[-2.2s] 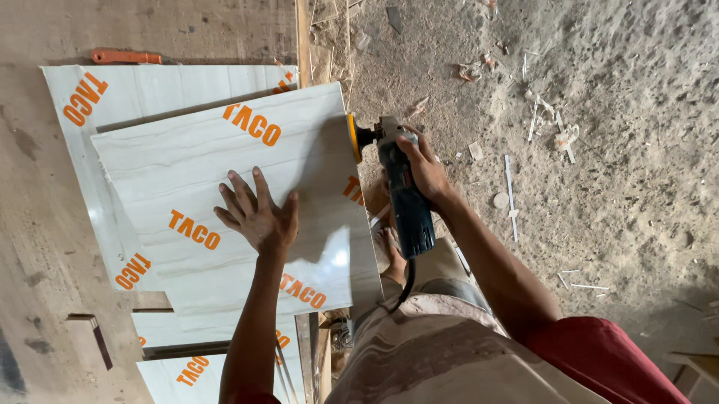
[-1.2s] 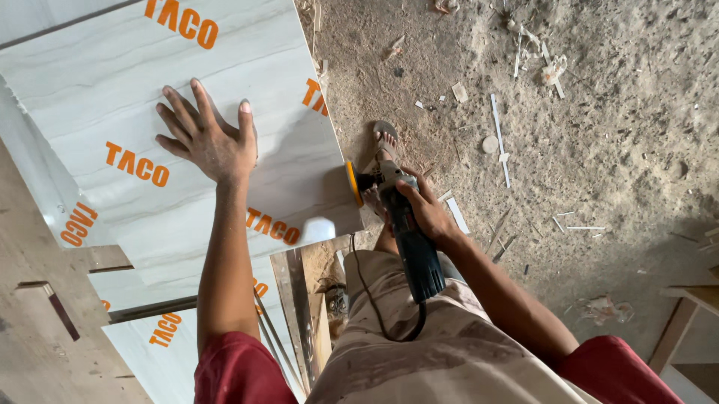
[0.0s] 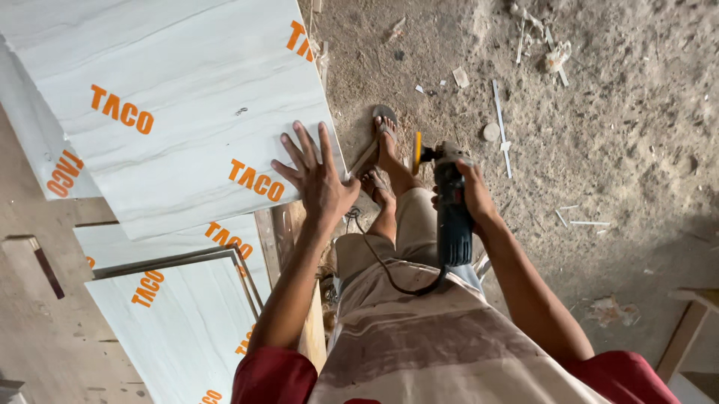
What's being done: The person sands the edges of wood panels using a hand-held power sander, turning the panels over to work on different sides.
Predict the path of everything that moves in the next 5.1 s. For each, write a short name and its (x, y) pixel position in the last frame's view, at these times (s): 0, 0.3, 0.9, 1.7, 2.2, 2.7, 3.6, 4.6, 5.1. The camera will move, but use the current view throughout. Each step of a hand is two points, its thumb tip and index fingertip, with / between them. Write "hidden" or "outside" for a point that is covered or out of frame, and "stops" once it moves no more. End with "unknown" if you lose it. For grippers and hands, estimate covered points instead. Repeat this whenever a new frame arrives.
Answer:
hand-held power sander with yellow disc: (452, 204) (481, 176) (521, 29) (441, 109) (381, 75) (348, 6) (348, 94) (356, 255) (430, 205)
white laminated TACO wood panel: (174, 95) (169, 89) (187, 147) (193, 101) (162, 65) (165, 60) (155, 48) (185, 90) (170, 67)
left hand: (352, 179)/(321, 125) (311, 170)/(260, 174) (221, 254)/(252, 245) (83, 155)/(86, 182) (226, 37)/outside (231, 43)/(175, 4) (230, 35)/outside (231, 21)/(177, 8) (239, 186)/(259, 189)
right hand: (461, 160)/(458, 165) (493, 136)/(475, 151) outside (455, 49)/(460, 62) (383, 13)/(397, 50) outside (349, 26)/(359, 29) (357, 215)/(365, 202) (442, 167)/(439, 171)

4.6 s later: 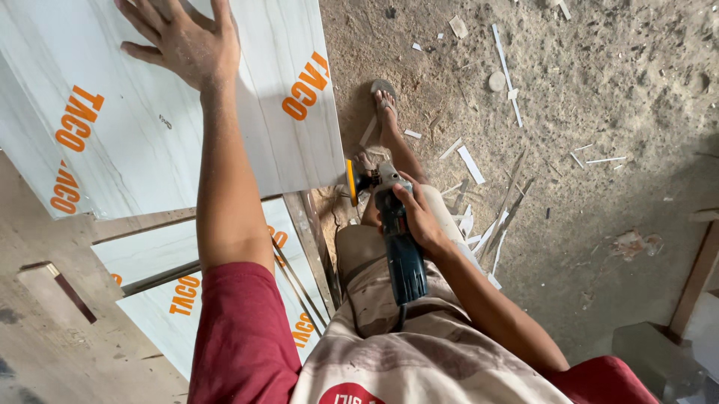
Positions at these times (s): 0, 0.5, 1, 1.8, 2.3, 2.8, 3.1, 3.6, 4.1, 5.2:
hand-held power sander with yellow disc: (398, 230) (466, 164) (520, 61) (482, 60) (408, 1) outside outside outside outside (378, 11)
white laminated TACO wood panel: (180, 79) (160, 50) (140, 88) (184, 83) (135, 14) (142, 15) (138, 10) (137, 8) (137, 8) outside
left hand: outside (261, 175)/(279, 178) (206, 218)/(232, 225) (51, 167)/(100, 185) outside outside outside outside outside outside
right hand: (395, 186)/(396, 172) (477, 118)/(470, 125) outside/(505, 29) outside/(518, 13) outside outside outside outside outside outside

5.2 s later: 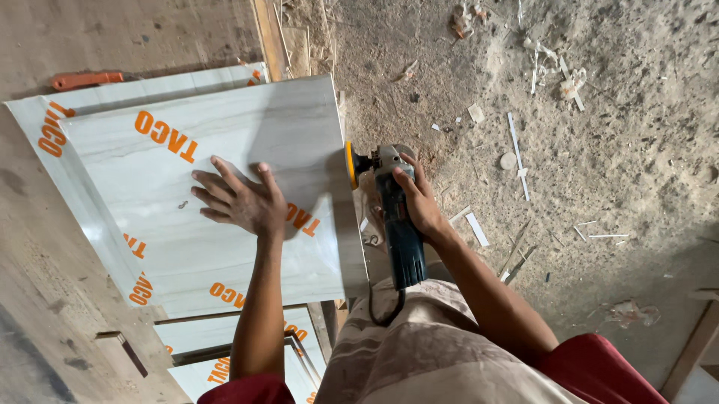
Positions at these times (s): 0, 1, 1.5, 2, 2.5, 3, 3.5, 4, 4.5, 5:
hand-held power sander with yellow disc: (398, 215) (417, 337) (443, 317) (501, 233) (533, 135) (500, 79) (433, 61) (410, 58) (432, 55) (415, 66)
white laminated TACO wood panel: (222, 196) (232, 183) (236, 189) (229, 202) (234, 204) (206, 294) (31, 299) outside (18, 221) (27, 204)
white laminated TACO wood panel: (73, 191) (73, 191) (73, 191) (73, 191) (73, 191) (73, 191) (73, 191) (73, 191) (73, 191) (202, 197)
left hand: (263, 164)/(213, 159) (260, 147)/(213, 153) (321, 183)/(279, 167) (338, 80)/(324, 86) (366, 139)/(307, 106) (213, 332)/(158, 261) outside outside/(6, 329) outside/(23, 308) (107, 223)/(91, 240)
right hand: (397, 167)/(398, 157) (415, 302)/(416, 280) (449, 286)/(448, 273) (516, 195)/(512, 181) (514, 76)/(527, 53) (500, 19)/(497, 27) outside/(442, 2) outside outside outside

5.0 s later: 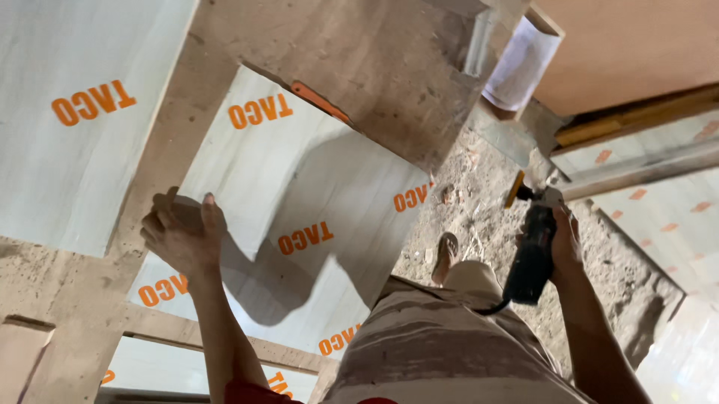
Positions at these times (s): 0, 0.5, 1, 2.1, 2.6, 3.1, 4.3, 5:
hand-held power sander with yellow disc: (535, 244) (527, 265) (539, 281) (396, 372) (396, 375) (390, 375) (454, 288) (498, 235)
white laminated TACO wood panel: (286, 219) (319, 228) (330, 252) hidden hidden (365, 286) (335, 266) (321, 248)
left hand: (211, 196)/(169, 200) (272, 222)/(229, 219) (406, 302)/(379, 288) unknown
right hand: (553, 208)/(547, 207) (550, 235)/(529, 242) (558, 257)/(523, 253) (401, 393)/(409, 370) (400, 396)/(410, 372) (396, 397)/(402, 374) (448, 306)/(464, 274) (489, 242)/(507, 214)

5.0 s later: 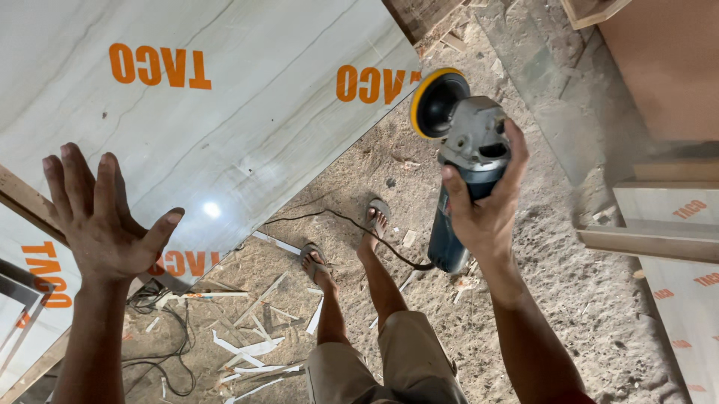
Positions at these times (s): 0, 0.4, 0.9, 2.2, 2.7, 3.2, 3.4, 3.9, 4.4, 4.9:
hand-held power sander with yellow disc: (470, 163) (491, 235) (522, 287) (221, 321) (232, 307) (405, 168) (487, 126) (565, 194) (633, 236) (666, 150)
white laminated TACO wood panel: (191, 90) (185, 93) (190, 119) (252, 155) (221, 148) (191, 97) (178, 75) (146, 50) outside outside
left hand: (179, 212)/(107, 159) (180, 196)/(116, 161) (481, 169)/(490, 135) (174, 256)/(187, 255) (179, 266)/(194, 269) (207, 269)/(227, 254) (266, 249)/(285, 248) (268, 165)/(271, 119) outside unknown
right hand: (449, 169)/(505, 124) (483, 244)/(524, 208) (527, 284)/(568, 260) (218, 353)/(237, 313) (225, 347)/(246, 303) (381, 196)/(433, 139) (466, 142)/(524, 92) (550, 204)/(601, 160) (628, 233)/(694, 192) (671, 142)/outside

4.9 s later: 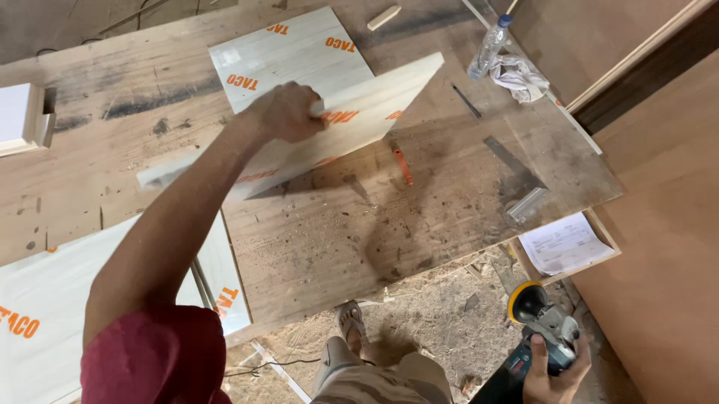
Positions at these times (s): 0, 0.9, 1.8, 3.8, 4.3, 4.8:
hand-held power sander with yellow disc: (539, 342) (594, 306) (586, 370) (291, 393) (289, 394) (280, 391)
white laminated TACO wood panel: (320, 132) (313, 268) (339, 243) hidden hidden (339, 306)
left hand: (324, 121)/(311, 124) (321, 322)/(326, 323) (375, 309)/(372, 316) unknown
right hand: (536, 337)/(577, 337) (600, 286)/(629, 270) (591, 346)/(613, 333) outside/(305, 395) outside/(304, 396) outside/(291, 392)

